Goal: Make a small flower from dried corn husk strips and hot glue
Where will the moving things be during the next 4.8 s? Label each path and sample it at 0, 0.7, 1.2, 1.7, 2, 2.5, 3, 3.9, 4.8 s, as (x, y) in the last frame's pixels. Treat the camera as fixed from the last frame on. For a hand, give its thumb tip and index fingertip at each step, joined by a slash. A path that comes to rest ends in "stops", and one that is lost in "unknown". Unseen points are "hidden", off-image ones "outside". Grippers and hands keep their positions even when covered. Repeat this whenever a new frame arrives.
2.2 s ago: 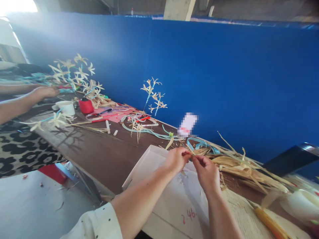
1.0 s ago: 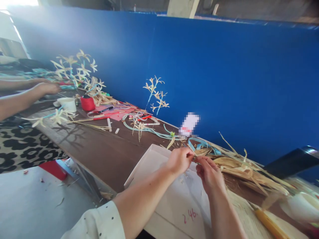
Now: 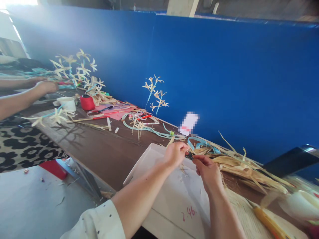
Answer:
small corn husk flower with thin husk strip: (192, 154) (193, 154) (193, 155) (192, 155) (192, 155) (192, 155) (191, 154) (197, 155) (198, 155)
left hand: (188, 148)/(190, 150) (192, 153)/(195, 154) (192, 154)/(195, 155) (190, 152)/(193, 153) (189, 150)/(192, 152) (191, 151)/(194, 152) (190, 150)/(193, 153) (200, 159)/(198, 160) (195, 161)/(194, 163)
right hand: (194, 159)/(194, 156) (196, 154)/(193, 155) (194, 157)/(192, 157) (192, 157)/(190, 158) (193, 157)/(190, 157) (193, 158)/(190, 158) (192, 159)/(187, 158) (202, 154)/(197, 153) (202, 156)/(201, 154)

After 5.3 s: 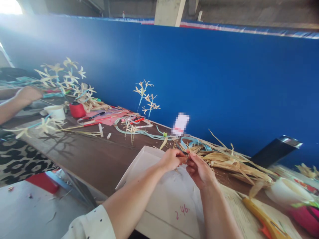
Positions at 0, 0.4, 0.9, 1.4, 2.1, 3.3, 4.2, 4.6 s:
small corn husk flower with thin husk strip: (188, 153) (183, 154) (179, 154) stops
left hand: (188, 159)/(185, 161) (184, 150)/(185, 153) (179, 149)/(179, 153) (179, 146)/(178, 151) stops
right hand: (191, 153)/(189, 152) (184, 155)/(182, 154) (180, 156)/(177, 157) (182, 155)/(178, 154) (178, 157)/(176, 154) (179, 156)/(177, 156) (177, 156)/(175, 158) (183, 154)/(179, 153)

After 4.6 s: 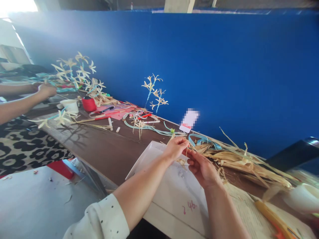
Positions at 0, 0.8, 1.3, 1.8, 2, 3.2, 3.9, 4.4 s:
small corn husk flower with thin husk strip: (187, 151) (188, 152) (188, 149) (191, 151) (193, 151) (196, 150) stops
left hand: (189, 142)/(188, 147) (188, 145)/(188, 148) (188, 141)/(189, 145) (192, 145)/(192, 149) (193, 146)/(193, 151) (194, 151)/(195, 152) stops
right hand: (193, 151)/(188, 149) (188, 153)/(186, 153) (191, 152)/(188, 150) (189, 153)/(188, 156) (190, 153)/(189, 155) (199, 149)/(198, 149) (198, 149)/(196, 148) (201, 150)/(199, 149)

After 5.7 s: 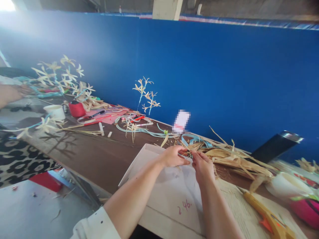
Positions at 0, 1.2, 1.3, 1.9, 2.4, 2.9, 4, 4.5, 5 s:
left hand: (191, 163)/(189, 152) (192, 156)/(189, 158) (192, 155)/(189, 158) (192, 156)/(188, 158) (192, 159)/(187, 157) (190, 158)/(186, 156) (188, 161)/(187, 161) (182, 152)/(183, 152) (175, 164)/(176, 164)
right hand: (192, 149)/(192, 153) (191, 149)/(189, 148) (192, 149)/(190, 147) (192, 149)/(190, 150) (193, 148)/(192, 148) (193, 148)/(192, 149) (193, 150)/(193, 152) (196, 148)/(195, 151) (200, 149)/(198, 150)

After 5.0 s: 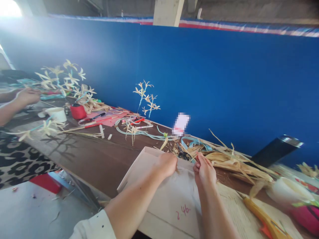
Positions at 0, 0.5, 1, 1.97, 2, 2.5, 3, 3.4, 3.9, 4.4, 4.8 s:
small corn husk flower with thin husk strip: (193, 158) (192, 156) (193, 157) (188, 153) (188, 153) (187, 153) (186, 153) (190, 155) stops
left hand: (174, 166)/(175, 167) (173, 166)/(174, 167) (181, 163)/(181, 162) (182, 158)/(182, 160) (182, 158)/(182, 159) (182, 158)/(182, 160) (186, 157)/(184, 155) (179, 152)/(183, 150) (189, 159)/(185, 155) (184, 153)/(184, 157) (185, 154)/(184, 159)
right hand: (199, 152)/(198, 153) (197, 152)/(196, 153) (197, 151)/(196, 153) (191, 152)/(190, 153) (191, 152)/(190, 153) (189, 152)/(188, 153) (188, 151)/(187, 154) (194, 151)/(194, 152) (196, 151)/(195, 152) (195, 151)/(194, 151) (195, 152)/(193, 152)

